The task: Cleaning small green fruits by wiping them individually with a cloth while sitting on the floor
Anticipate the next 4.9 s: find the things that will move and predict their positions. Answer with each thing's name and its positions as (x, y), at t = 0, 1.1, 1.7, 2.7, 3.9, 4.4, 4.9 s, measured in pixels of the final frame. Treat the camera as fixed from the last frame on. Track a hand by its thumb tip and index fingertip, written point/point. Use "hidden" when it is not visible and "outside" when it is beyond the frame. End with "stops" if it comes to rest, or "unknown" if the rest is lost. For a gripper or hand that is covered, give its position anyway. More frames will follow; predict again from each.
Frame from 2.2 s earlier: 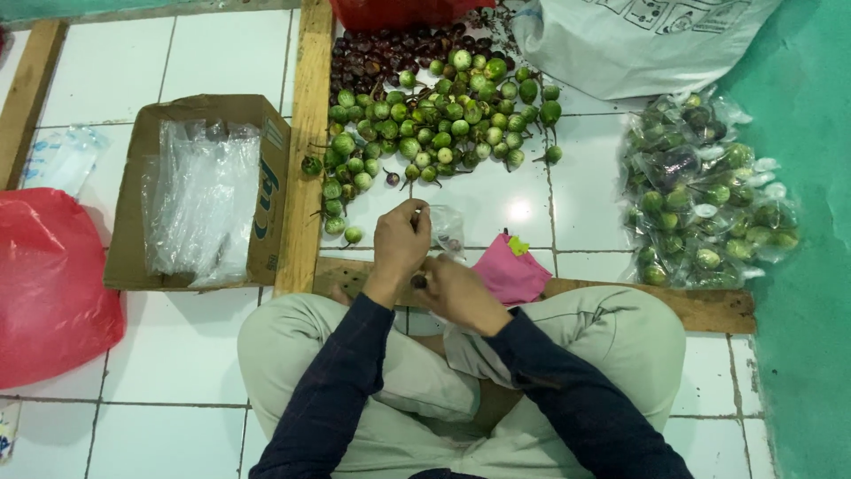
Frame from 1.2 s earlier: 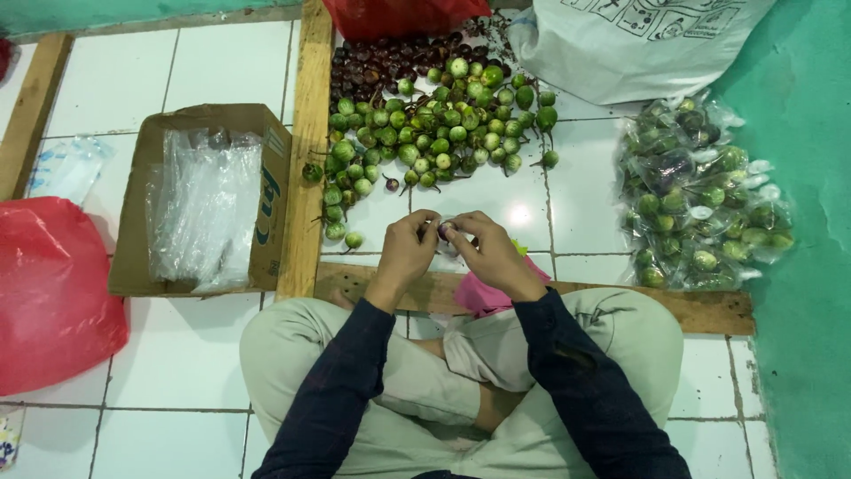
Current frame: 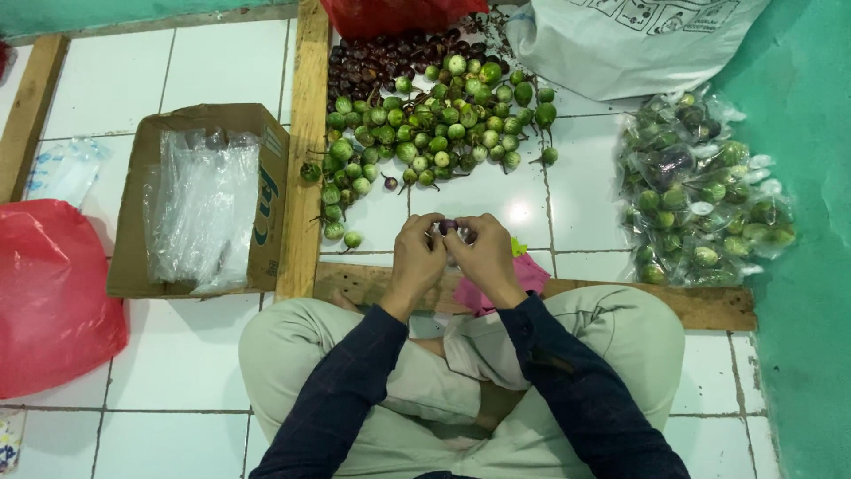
small clear plastic bag: (448, 241) (454, 242) (476, 232) (476, 241) (448, 258) (453, 234) (448, 245)
left hand: (435, 235)/(443, 219) (450, 222)/(458, 218) (452, 247)/(474, 243) (470, 256)/(483, 250) (457, 256)/(462, 251) (445, 234)/(449, 221) (447, 221)/(450, 222)
right hand: (448, 232)/(454, 224) (462, 239)/(454, 231) (499, 207)/(497, 196) (481, 213)/(476, 202) (453, 246)/(440, 243) (450, 244)/(447, 211) (454, 224)/(451, 218)

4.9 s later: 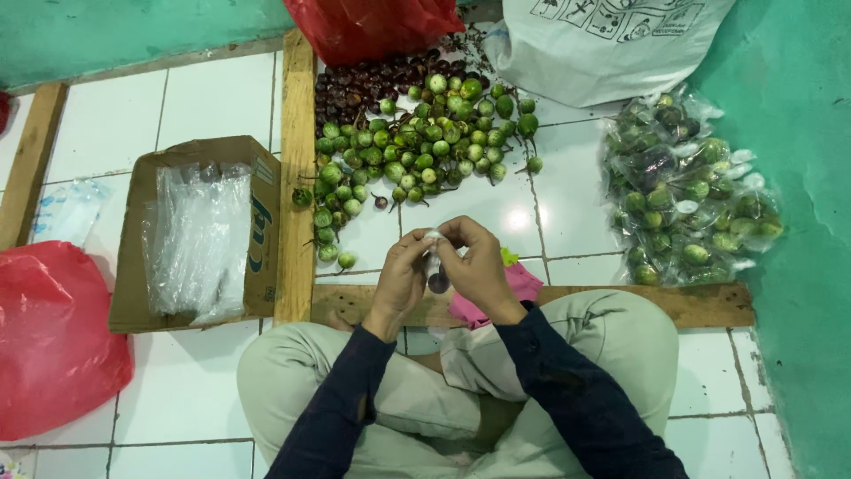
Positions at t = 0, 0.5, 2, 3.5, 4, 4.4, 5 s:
small clear plastic bag: (435, 261) (436, 270) (693, 139) hidden hidden hidden hidden
pink cloth: (503, 290) (503, 290) (503, 290) (511, 274) (470, 244) (477, 220) (472, 214)
left hand: (434, 237)/(437, 238) (432, 243)/(436, 240) (693, 151)/(685, 120) (434, 262)/(429, 245) (464, 240)/(461, 224) (425, 204)/(419, 199) (403, 165)/(386, 170)
right hand: (439, 241)/(436, 235) (448, 260)/(435, 234) (721, 154)/(718, 152) (472, 287)/(479, 295) (462, 222)/(460, 229) (471, 220)/(475, 216) (475, 198)/(471, 197)

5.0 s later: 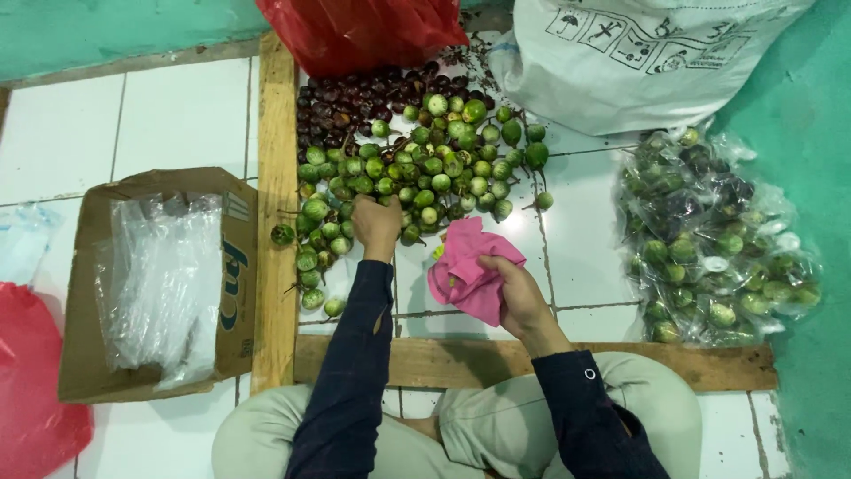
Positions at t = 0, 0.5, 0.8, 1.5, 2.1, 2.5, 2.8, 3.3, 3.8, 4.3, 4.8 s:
pink cloth: (472, 270) (484, 267) (460, 297) (468, 304) (466, 302) (465, 320) (475, 330) (478, 316) (440, 325) (481, 319) (485, 312)
large green fruit with long stem: (382, 204) (416, 243) (437, 297) (442, 315) (438, 319) (437, 324) (437, 311) (446, 325) (450, 317) (453, 310) (459, 337)
left hand: (392, 200)/(374, 203) (422, 246)/(411, 234) (464, 300)/(461, 280) (467, 324)/(461, 296) (457, 315)/(455, 297) (470, 332)/(454, 293) (443, 305)/(442, 300) (437, 316)/(447, 289) (430, 288)/(437, 282) (447, 304)/(457, 291) (478, 347)/(457, 301)
right hand: (476, 254)/(471, 250) (487, 257)/(483, 251) (457, 299)/(456, 257) (467, 294)/(457, 288) (463, 297)/(456, 295) (457, 308)/(453, 302) (481, 307)/(463, 308) (483, 300)/(477, 307) (429, 360)/(430, 300) (520, 284)/(478, 314) (466, 294)/(474, 295)

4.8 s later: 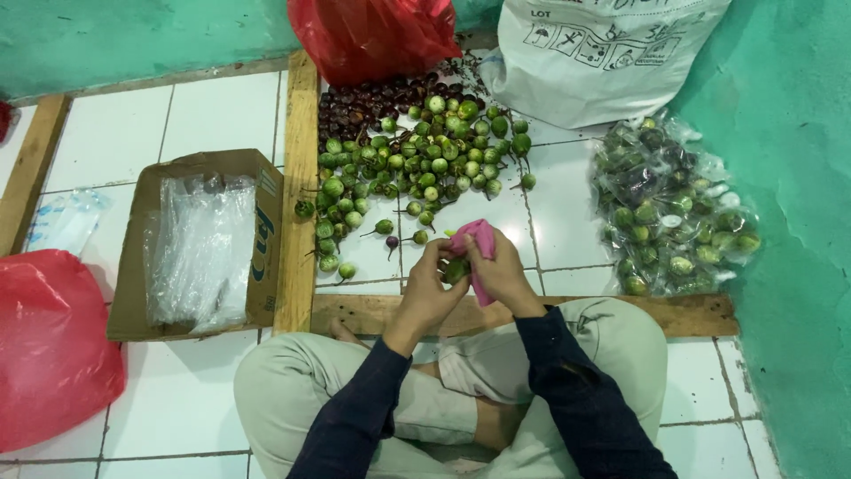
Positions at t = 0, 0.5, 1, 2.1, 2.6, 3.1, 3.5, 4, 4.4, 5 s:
pink cloth: (476, 250) (464, 241) (470, 261) (477, 250) (452, 260) (464, 258) (481, 253) (500, 235) (433, 258) (450, 242)
large green fruit with long stem: (455, 270) (447, 261) (455, 249) (463, 281) (457, 268) (451, 255) (461, 259) (465, 279) (455, 270) (440, 256)
left hand: (470, 277)/(452, 241) (450, 253)/(454, 248) (451, 259)/(449, 238) (475, 293)/(470, 271) (453, 259)/(455, 252) (450, 259)/(450, 240) (452, 256)/(455, 236) (466, 287)/(453, 245) (444, 257)/(445, 248) (437, 250)/(442, 246)
right hand: (459, 233)/(467, 240) (448, 253)/(446, 249) (469, 228)/(446, 249) (460, 249)/(472, 244) (438, 264)/(451, 241) (436, 237)/(441, 246) (499, 223)/(478, 255) (501, 211)/(488, 237) (419, 270)/(423, 234) (448, 263)/(438, 246)

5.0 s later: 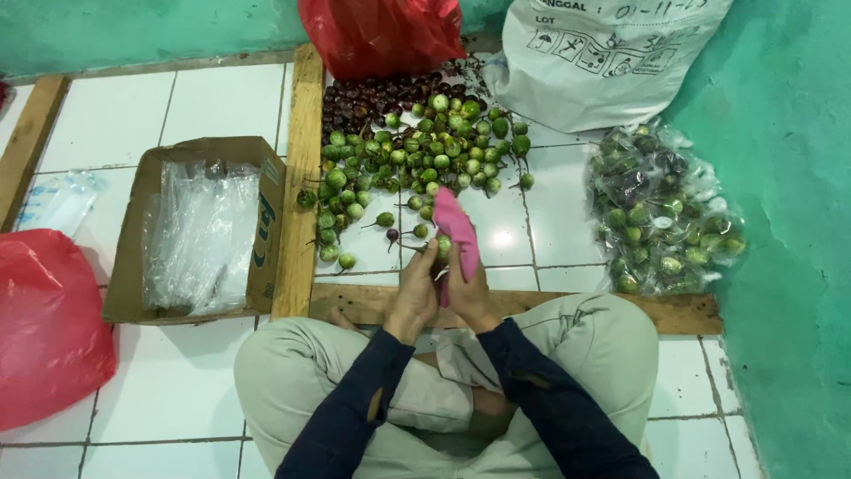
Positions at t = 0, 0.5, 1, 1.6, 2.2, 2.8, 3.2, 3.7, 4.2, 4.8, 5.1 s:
pink cloth: (455, 233) (434, 243) (479, 246) (469, 250) (504, 243) (500, 245) (500, 243) (496, 242) (460, 248) (457, 257) (471, 256)
large green fruit with long stem: (443, 247) (452, 256) (460, 263) (408, 264) (418, 292) (421, 298) (421, 308) stops
small green fruit with stem: (420, 230) (420, 230) (420, 230) (420, 230) (420, 230) (420, 230) (420, 230) (424, 230) (446, 261) (441, 269) (457, 263)
left hand: (441, 241)/(446, 238) (434, 238)/(445, 240) (456, 254)/(463, 257) (427, 265)/(414, 264) (424, 298)/(409, 293) (428, 301)/(410, 297) (431, 263)/(413, 256) (426, 235)/(419, 224) (462, 266)/(458, 256) (450, 278)/(449, 258) (469, 276)/(458, 257)
right hand: (452, 253)/(443, 237) (429, 265)/(455, 223) (473, 229)/(471, 248) (454, 262)/(457, 246) (519, 218)/(508, 231) (513, 219)/(502, 230) (514, 214)/(500, 231) (509, 211)/(494, 228) (447, 241)/(458, 248) (439, 248)/(444, 256) (458, 233)/(460, 264)

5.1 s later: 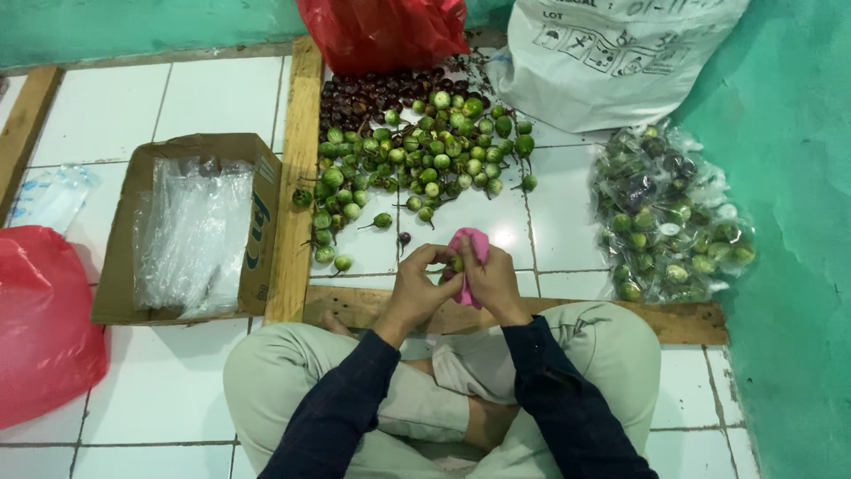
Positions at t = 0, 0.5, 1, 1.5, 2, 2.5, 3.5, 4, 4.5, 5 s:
pink cloth: (469, 258) (458, 253) (472, 249) (475, 240) (455, 255) (449, 252) (476, 242) (492, 236) (499, 233) (480, 226)
small green fruit with stem: (455, 265) (438, 259) (448, 251) (451, 260) (442, 249) (440, 252) (435, 258) (388, 300) (393, 302) hidden
left hand: (466, 278)/(456, 258) (452, 260)/(418, 219) (456, 254)/(439, 237) (467, 267)/(462, 252) (449, 248)/(448, 239) (441, 242)/(439, 239) (438, 260)/(424, 246) (392, 298)/(386, 295) (401, 293)/(389, 295) (429, 229)/(419, 222)
right hand: (456, 234)/(458, 265) (446, 241)/(443, 246) (477, 235)/(463, 239) (474, 232)/(474, 247) (450, 237)/(446, 238) (439, 254)/(440, 242) (493, 226)/(483, 239) (514, 217)/(500, 225) (517, 215)/(505, 219) (492, 227)/(490, 233)

